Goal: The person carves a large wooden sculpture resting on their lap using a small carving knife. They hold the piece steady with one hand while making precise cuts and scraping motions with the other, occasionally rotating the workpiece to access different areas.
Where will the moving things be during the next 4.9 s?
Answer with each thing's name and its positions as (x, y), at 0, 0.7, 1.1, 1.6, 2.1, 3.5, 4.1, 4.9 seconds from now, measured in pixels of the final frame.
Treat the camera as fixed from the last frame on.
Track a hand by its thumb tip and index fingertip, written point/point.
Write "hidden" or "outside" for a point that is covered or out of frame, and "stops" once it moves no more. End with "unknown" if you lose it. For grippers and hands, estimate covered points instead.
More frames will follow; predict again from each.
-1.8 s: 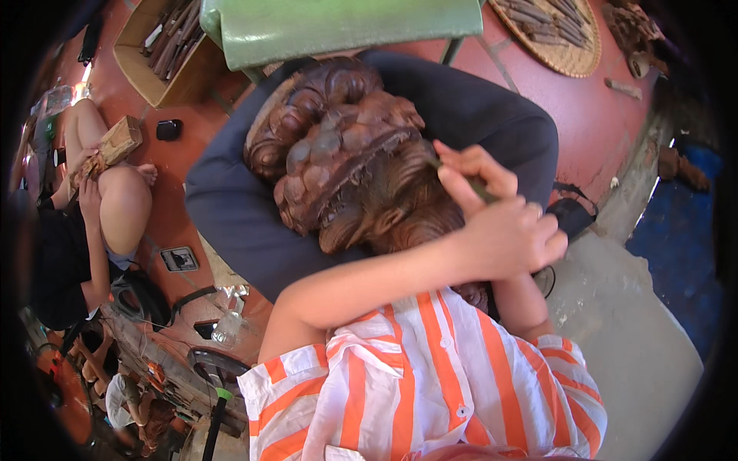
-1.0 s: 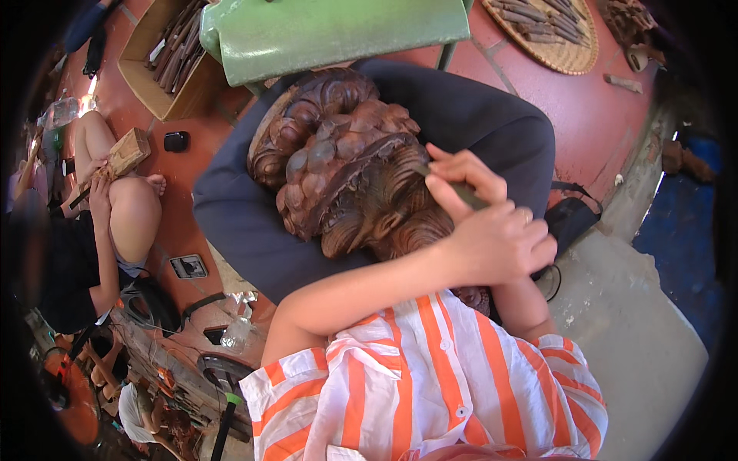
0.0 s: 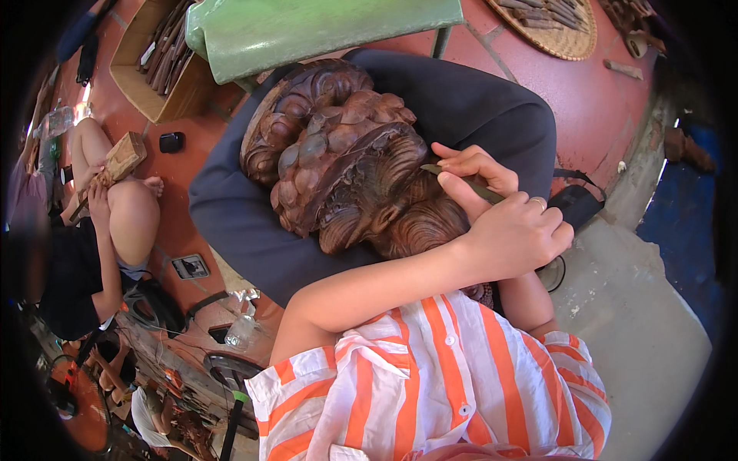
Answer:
dark carved wooden statue: (360, 175) (360, 175) (360, 175) (371, 176) (385, 171) (383, 171) (385, 171) (378, 177)
flat steel carving knife: (484, 192) (485, 190) (504, 212) (512, 144) (484, 102) (490, 105) (484, 89) (550, 287)
left hand: (554, 242)/(546, 234) (544, 237)/(538, 228) (546, 274)/(572, 238) (279, 88)/(272, 99) (289, 83)/(275, 100) (288, 83)/(276, 101) (290, 82)/(276, 96) (292, 85)/(276, 103)
right hand: (442, 178)/(448, 173) (432, 166)/(441, 158) (463, 201)/(468, 181) (444, 146)/(451, 150) (428, 131)/(429, 142) (432, 144)/(435, 144) (428, 129)/(434, 136) (498, 260)/(495, 257)

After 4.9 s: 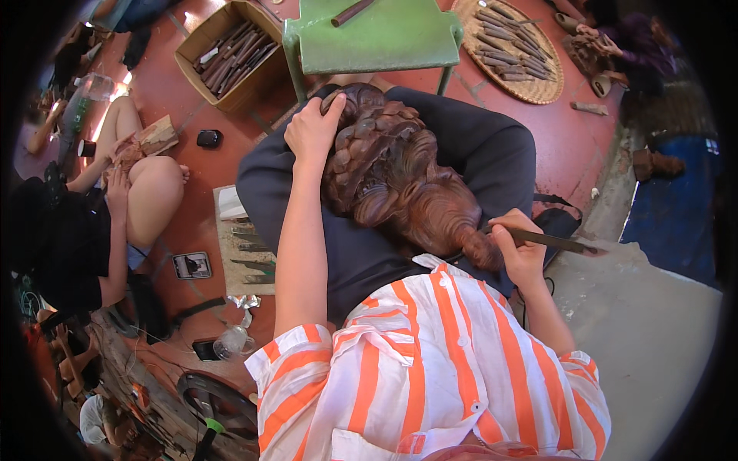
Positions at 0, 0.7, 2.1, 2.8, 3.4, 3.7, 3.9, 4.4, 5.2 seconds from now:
dark carved wooden statue: (398, 173) (399, 155) stops
flat steel carving knife: (542, 240) (534, 146) (425, 177) (421, 173) (423, 187) (434, 186) (430, 163) (429, 182) (425, 187)
left hand: (344, 96)/(323, 112) (327, 152)/(309, 149) (423, 168)/(437, 191) (418, 166)/(431, 184) (422, 176)/(435, 195) (437, 182)/(450, 203) (431, 165)/(446, 187) (432, 173)/(446, 197) (431, 182)/(439, 205)
right hand: (496, 225)/(494, 222) (507, 113)/(507, 108) (416, 141)/(419, 129) (414, 142)/(417, 132) (421, 153)/(421, 143) (421, 156)/(422, 144) (418, 137)/(419, 128) (421, 148)/(421, 140) (421, 154)/(420, 144)

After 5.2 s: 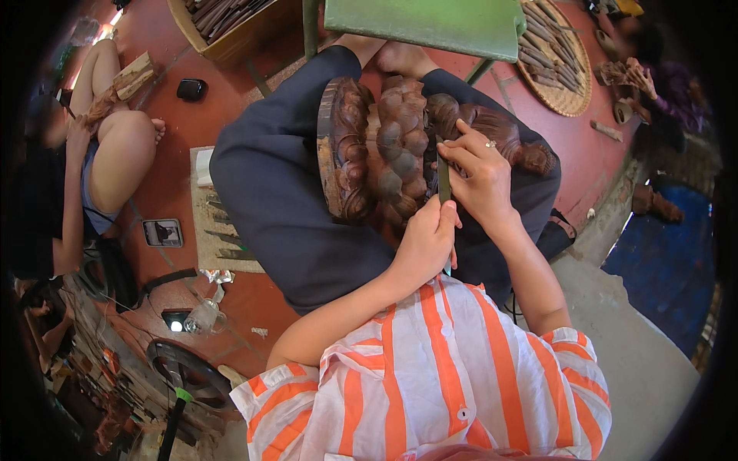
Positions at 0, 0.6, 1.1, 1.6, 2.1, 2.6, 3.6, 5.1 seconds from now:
flat steel carving knife: (444, 196) (443, 195) (437, 195) (451, 210) (506, 189) (570, 189) hidden (480, 86)
left hand: (454, 194)/(456, 219) (451, 197)/(450, 221) (443, 196)/(447, 222) (461, 215)/(463, 235) (450, 219)/(449, 228) (425, 166)/(386, 101) (424, 152)/(403, 97) (419, 154)/(393, 98)
right hand: (446, 154)/(448, 143) (448, 156)/(446, 144) (448, 159)/(443, 146) (443, 177)/(455, 155) (477, 167)/(476, 158) (542, 167)/(542, 159) (453, 100)/(457, 91) (492, 82)/(484, 80)

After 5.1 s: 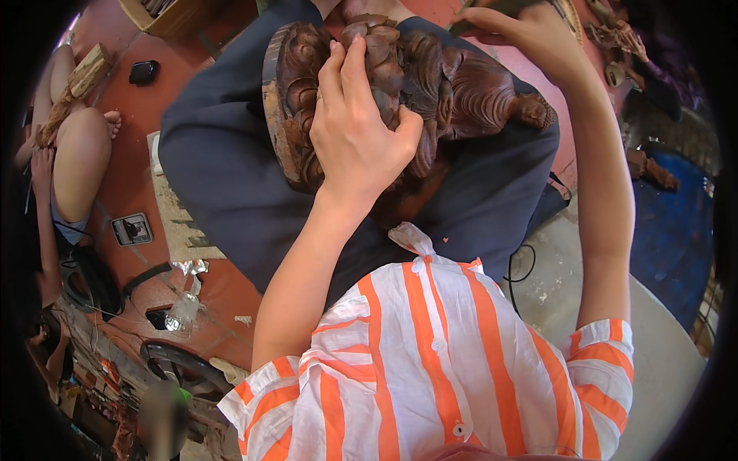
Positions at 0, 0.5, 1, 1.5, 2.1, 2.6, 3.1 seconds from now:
dark carved wooden statue: (401, 101) (405, 97) (415, 99) (400, 104) (400, 104) (400, 104) (388, 90)
flat steel carving knife: (467, 25) (571, 117) (574, 148) (346, 171) (190, 214) hidden hidden
left hand: (396, 105)/(358, 39) (390, 96)/(355, 35) (394, 105)/(354, 42) (411, 223)/(403, 204) (193, 209)/(193, 203) (162, 183)/(156, 177) (140, 111)/(139, 102)
right hand: (481, 20)/(471, 20) (538, 87)/(529, 90) (547, 113)/(535, 103) (403, 239)/(388, 207) unknown

